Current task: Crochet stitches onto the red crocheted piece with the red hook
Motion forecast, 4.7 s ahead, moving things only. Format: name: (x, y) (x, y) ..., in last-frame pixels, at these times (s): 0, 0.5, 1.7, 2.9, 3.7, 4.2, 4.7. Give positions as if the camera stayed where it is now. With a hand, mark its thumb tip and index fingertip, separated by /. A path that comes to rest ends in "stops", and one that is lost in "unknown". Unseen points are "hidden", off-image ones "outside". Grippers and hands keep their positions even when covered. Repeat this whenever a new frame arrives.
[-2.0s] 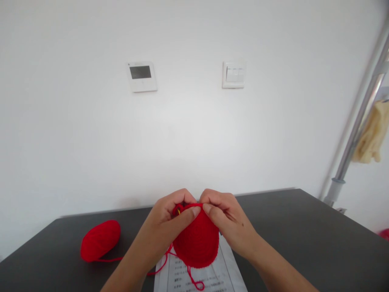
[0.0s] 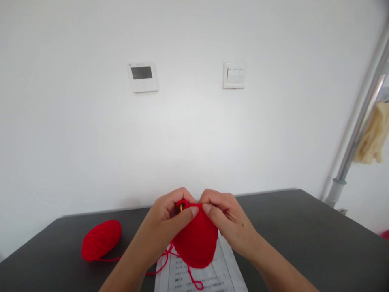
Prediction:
left hand: (201, 207)/(193, 214) (199, 204)/(188, 212) (200, 206)/(191, 214) (203, 209)/(192, 214) (204, 208)/(196, 209) stops

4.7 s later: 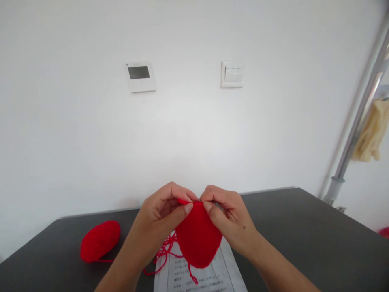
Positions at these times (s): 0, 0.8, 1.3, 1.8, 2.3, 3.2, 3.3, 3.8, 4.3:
red crocheted piece: (198, 234) (199, 234) (199, 232) (198, 233) (197, 233) (199, 236) (200, 237) (194, 227) (197, 226)
left hand: (192, 202)/(189, 208) (191, 204)/(188, 210) (192, 206)/(190, 211) (190, 204)/(188, 210) (192, 201)/(190, 208) (191, 196)/(188, 207) (191, 196)/(188, 207) (189, 198)/(191, 206) (187, 190)/(192, 193)

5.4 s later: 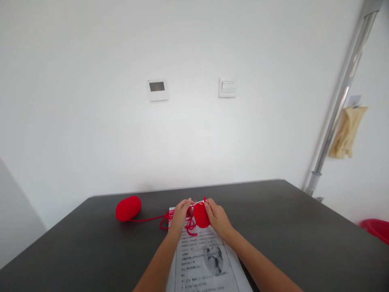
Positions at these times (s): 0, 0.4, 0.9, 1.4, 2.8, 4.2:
red crocheted piece: (202, 215) (204, 228) (206, 229) (207, 224) (199, 229) (191, 222)
left hand: (193, 199)/(195, 201) (194, 211)/(192, 207) (195, 212)/(193, 207) (195, 214)/(193, 210) (199, 219)/(198, 217) (183, 211)/(181, 206)
right hand: (200, 209)/(201, 206) (204, 218)/(204, 212) unknown

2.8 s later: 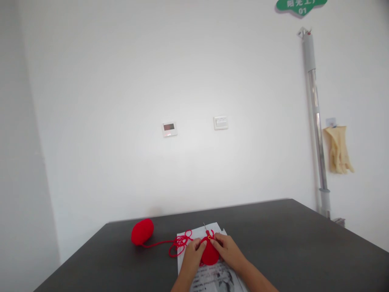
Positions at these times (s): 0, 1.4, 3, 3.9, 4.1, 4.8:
red crocheted piece: (209, 251) (201, 245) (200, 239) (207, 249) (207, 248) (209, 242)
left hand: (208, 240)/(207, 239) (192, 232)/(190, 229) (193, 232)/(192, 229) (206, 241)/(205, 240) (207, 243)/(207, 241) (208, 241)/(208, 242)

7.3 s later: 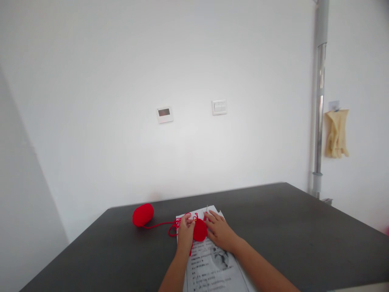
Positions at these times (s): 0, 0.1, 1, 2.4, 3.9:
red crocheted piece: hidden (199, 229) (200, 240) (202, 238) (202, 232)
red crochet hook: (206, 215) (206, 214) (206, 216) (207, 216) (219, 203)
right hand: (204, 232)/(201, 223) (204, 231)/(202, 223) (209, 222)/(209, 216) (208, 223)/(208, 217) (213, 212)/(214, 209)

